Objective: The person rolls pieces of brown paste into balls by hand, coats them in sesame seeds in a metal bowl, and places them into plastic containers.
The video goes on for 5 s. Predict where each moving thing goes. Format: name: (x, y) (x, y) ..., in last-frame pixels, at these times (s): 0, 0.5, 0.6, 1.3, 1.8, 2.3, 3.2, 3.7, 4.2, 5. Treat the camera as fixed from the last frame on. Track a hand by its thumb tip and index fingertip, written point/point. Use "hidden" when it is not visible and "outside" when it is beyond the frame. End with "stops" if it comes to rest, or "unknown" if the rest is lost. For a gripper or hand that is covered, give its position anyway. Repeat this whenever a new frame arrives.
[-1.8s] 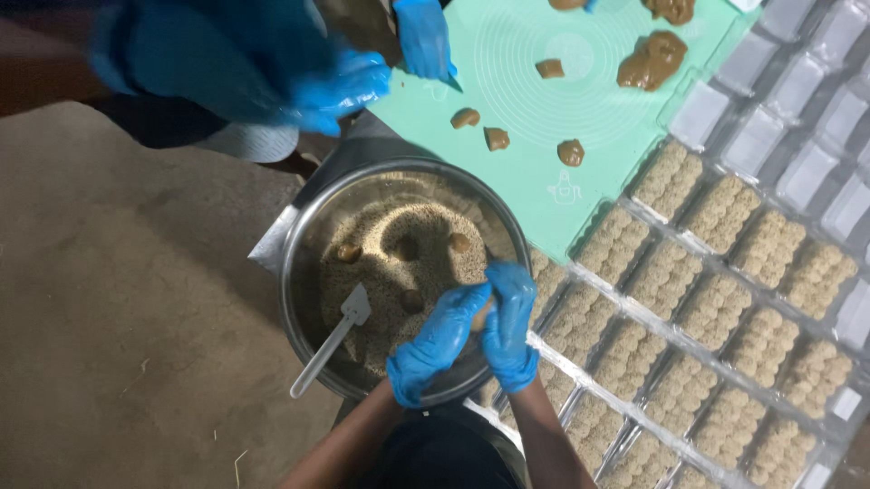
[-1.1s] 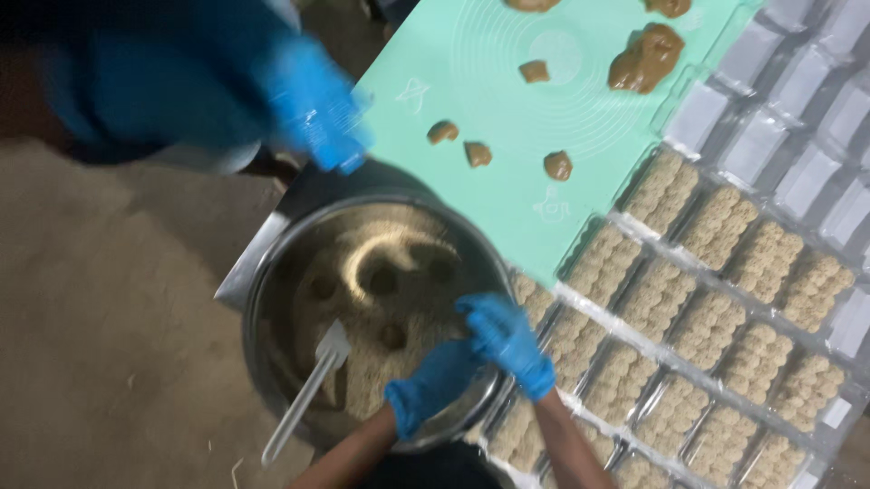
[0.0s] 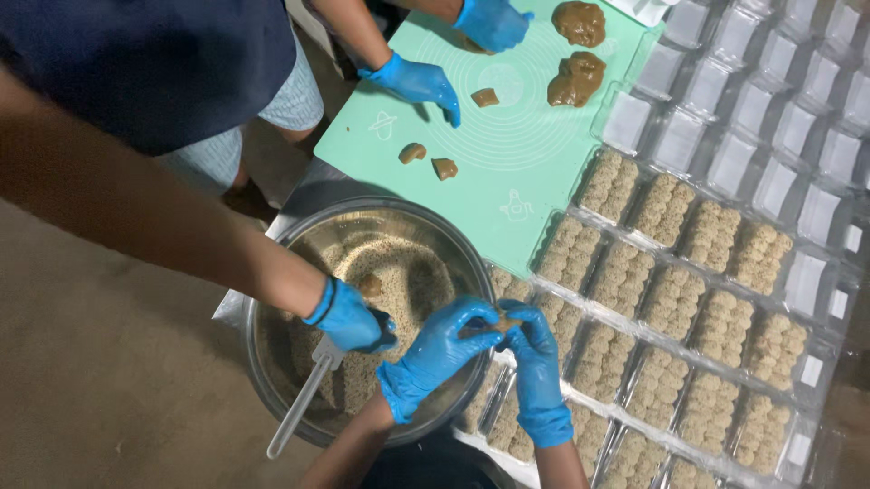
brown paste piece: (504, 323) (492, 326) (494, 332) (489, 325) (481, 314) (482, 324) (460, 388) (430, 355) stops
brown paste piece: (412, 152) (412, 152) (412, 152) (412, 152) (412, 152) (412, 152) (412, 152) (412, 152) (422, 171) (467, 283)
left hand: (497, 340)/(495, 318) (482, 334)/(483, 318) (475, 325)/(483, 315) (468, 328)/(485, 336) (479, 321)/(481, 307) (477, 312)/(492, 305) (473, 380)/(478, 391) (354, 277)/(365, 256) (410, 234)/(407, 215) (447, 279)/(449, 263)
right hand: (505, 330)/(505, 321) (508, 326)/(493, 320) (506, 333)/(496, 322) (507, 326)/(503, 311) (493, 323)/(496, 310) (495, 321)/(497, 312) (469, 350)/(454, 336) (463, 186)/(456, 179) (425, 175)/(427, 167) (469, 294)/(480, 266)

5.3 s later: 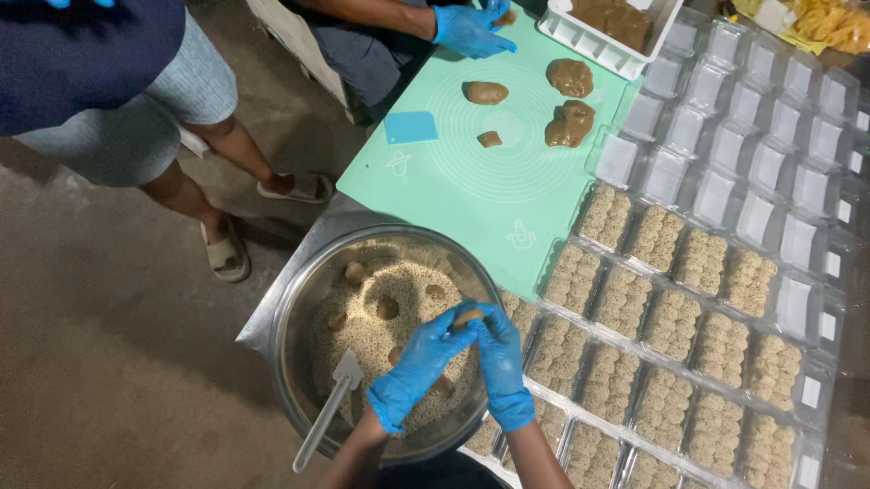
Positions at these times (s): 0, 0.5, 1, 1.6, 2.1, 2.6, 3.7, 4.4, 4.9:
brown paste piece: (466, 318) (469, 319) (464, 313) (468, 332) (466, 382) hidden hidden hidden hidden
left hand: (466, 331)/(471, 304) (454, 319)/(457, 309) (467, 321)/(463, 304) (461, 324)/(464, 312) (471, 368)/(489, 359) (494, 422)/(484, 427) (341, 343)/(338, 338) (377, 266)/(370, 263) (347, 284)/(354, 278)
right hand: (471, 319)/(469, 309) (486, 321)/(482, 310) (480, 319)/(484, 307) (482, 329)/(479, 324) (475, 357)/(477, 334) (472, 395)/(454, 368) (420, 301)/(408, 286) (370, 264)/(365, 251) (362, 242)/(365, 244)

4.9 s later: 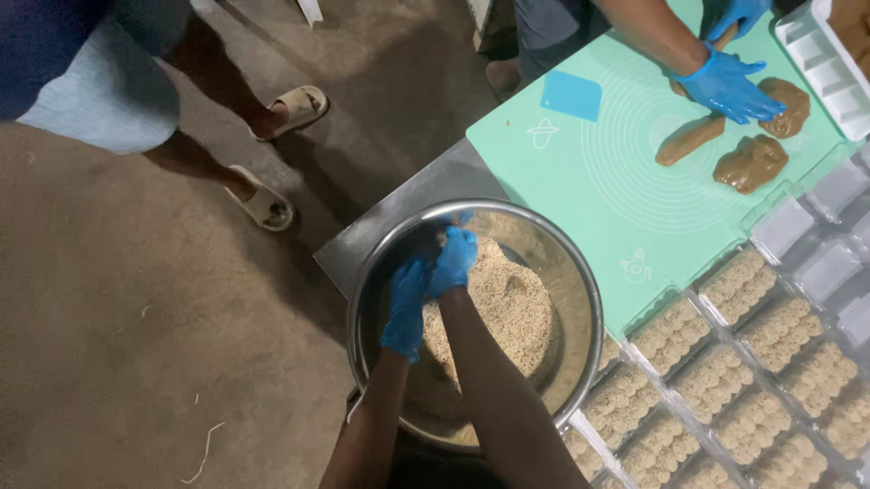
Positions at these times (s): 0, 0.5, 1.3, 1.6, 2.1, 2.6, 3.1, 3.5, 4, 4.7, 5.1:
white plastic spatula: (355, 406) (355, 406) (355, 406) (355, 406) (419, 398) (359, 363) (376, 354) stops
pair of sesame-coated balls: hidden hidden hidden hidden hidden hidden hidden hidden hidden (488, 413) (469, 404)
left hand: (420, 262)/(428, 259) (416, 267)/(428, 264) (453, 311)/(438, 293) (478, 327)/(471, 322) (417, 393)/(418, 391) (408, 341)/(410, 321) (454, 385)/(460, 376) (455, 328)/(473, 307) (463, 386)/(462, 349) (436, 403)/(441, 375) (426, 375)/(442, 354)
right hand: (452, 222)/(453, 224) (468, 239)/(466, 230) (522, 319)/(511, 303) (490, 342)/(483, 331) (487, 274)/(493, 251) (479, 356)/(484, 346) (476, 384)/(468, 371) (505, 345)/(515, 320) (465, 382)/(492, 346) (512, 387)/(489, 375) (468, 405)/(477, 364)

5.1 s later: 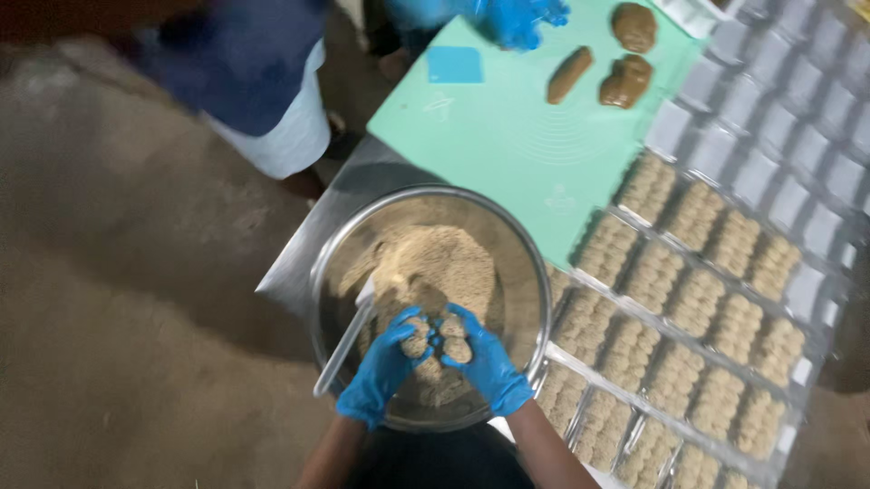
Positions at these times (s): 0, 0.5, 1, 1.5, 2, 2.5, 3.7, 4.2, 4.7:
pair of sesame-coated balls: (455, 340) (434, 350) (516, 358) (809, 357) (823, 329) (817, 311) stops
pair of sesame-coated balls: (415, 337) (395, 352) (475, 354) (819, 340) (821, 319) hidden (810, 301) stops
left hand: (410, 330)/(418, 310) (394, 357)/(395, 347) (464, 343)/(455, 329) (773, 348)/(783, 324) (786, 335)/(800, 308) (798, 335)/(808, 303) (446, 325)/(444, 319) (438, 341)/(429, 308) (459, 321)/(444, 303)
right hand: (455, 343)/(451, 308) (434, 349)/(432, 333) (525, 340)/(500, 335) (806, 363)/(787, 340) (808, 339)/(813, 315) (790, 346)/(815, 318) (441, 320)/(436, 299) (417, 305)/(416, 286) (457, 310)/(452, 291)

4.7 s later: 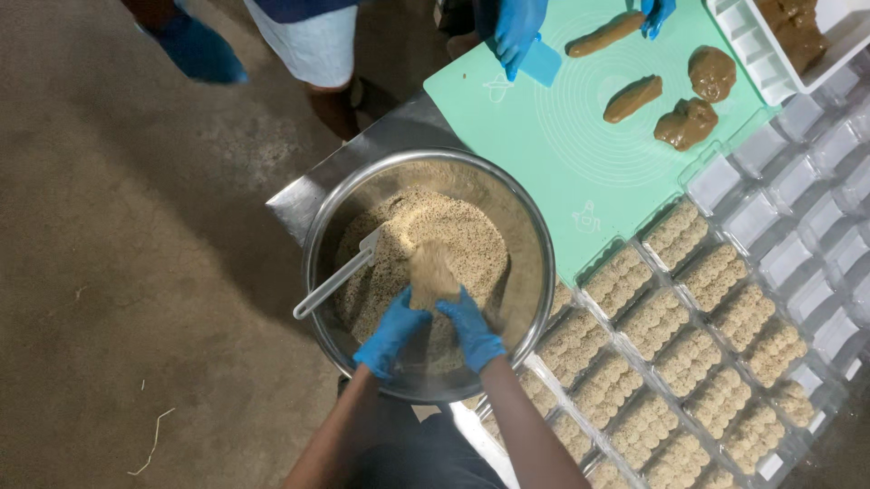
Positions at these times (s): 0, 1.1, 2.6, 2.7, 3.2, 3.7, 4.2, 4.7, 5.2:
sesame-coated ball: hidden (415, 300) hidden hidden hidden hidden hidden hidden (799, 404)
sesame-coated ball: hidden (499, 332) hidden hidden hidden hidden hidden hidden (813, 418)
sesame-coated ball: hidden hidden hidden hidden hidden hidden hidden (404, 309) (412, 292)
left hand: (432, 316)/(425, 294) (415, 293)/(425, 283) (804, 448)/(819, 414) (803, 447)/(808, 422) (401, 323)/(394, 304) (412, 279)/(387, 258) (398, 282)/(382, 269) (411, 318)/(413, 309) (419, 301)/(421, 291)
right hand: (436, 305)/(438, 286) (517, 313)/(497, 316) (792, 440)/(813, 420) (805, 430)/(827, 411) (580, 291)/(574, 261) (415, 257)/(425, 235) (464, 277)/(470, 253) (476, 326)/(474, 304) (472, 301)/(470, 291)

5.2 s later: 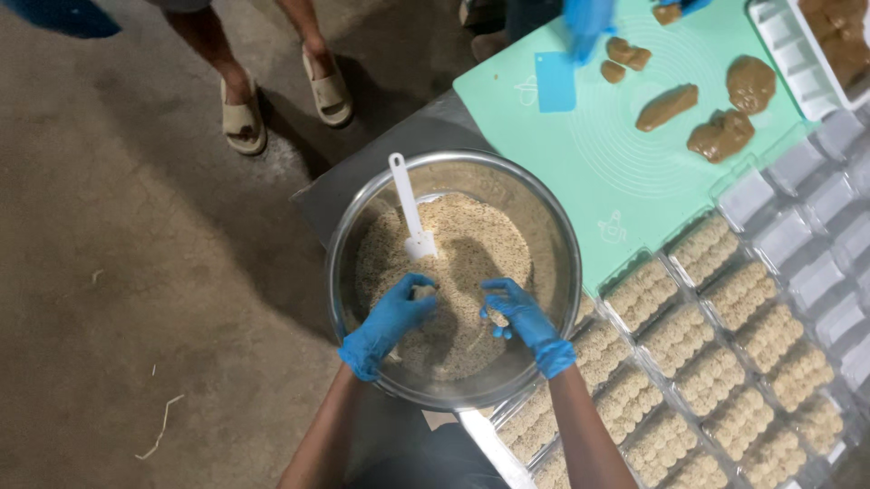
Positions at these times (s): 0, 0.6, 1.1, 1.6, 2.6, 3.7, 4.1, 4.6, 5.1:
sesame-coated ball: (423, 292) (407, 304) (738, 396) (804, 424) hidden hidden hidden hidden hidden
sesame-coated ball: (496, 314) (480, 332) (730, 444) (827, 450) hidden hidden hidden hidden hidden
left hand: (430, 302)/(432, 290) (411, 297)/(417, 286) (742, 408)/(744, 400) (796, 428)/(802, 429) (542, 355)/(544, 335) (450, 300)/(420, 270) (465, 310)/(468, 298) (466, 278)/(476, 261) (460, 283)/(459, 285)
right hand: (486, 304)/(484, 294) (497, 338)/(482, 314) (729, 454)/(730, 433) (820, 460)/(827, 439) (747, 355)/(767, 325) (507, 285)/(517, 271) (478, 305)/(483, 297) (456, 339)/(463, 307) (491, 304)/(490, 283)

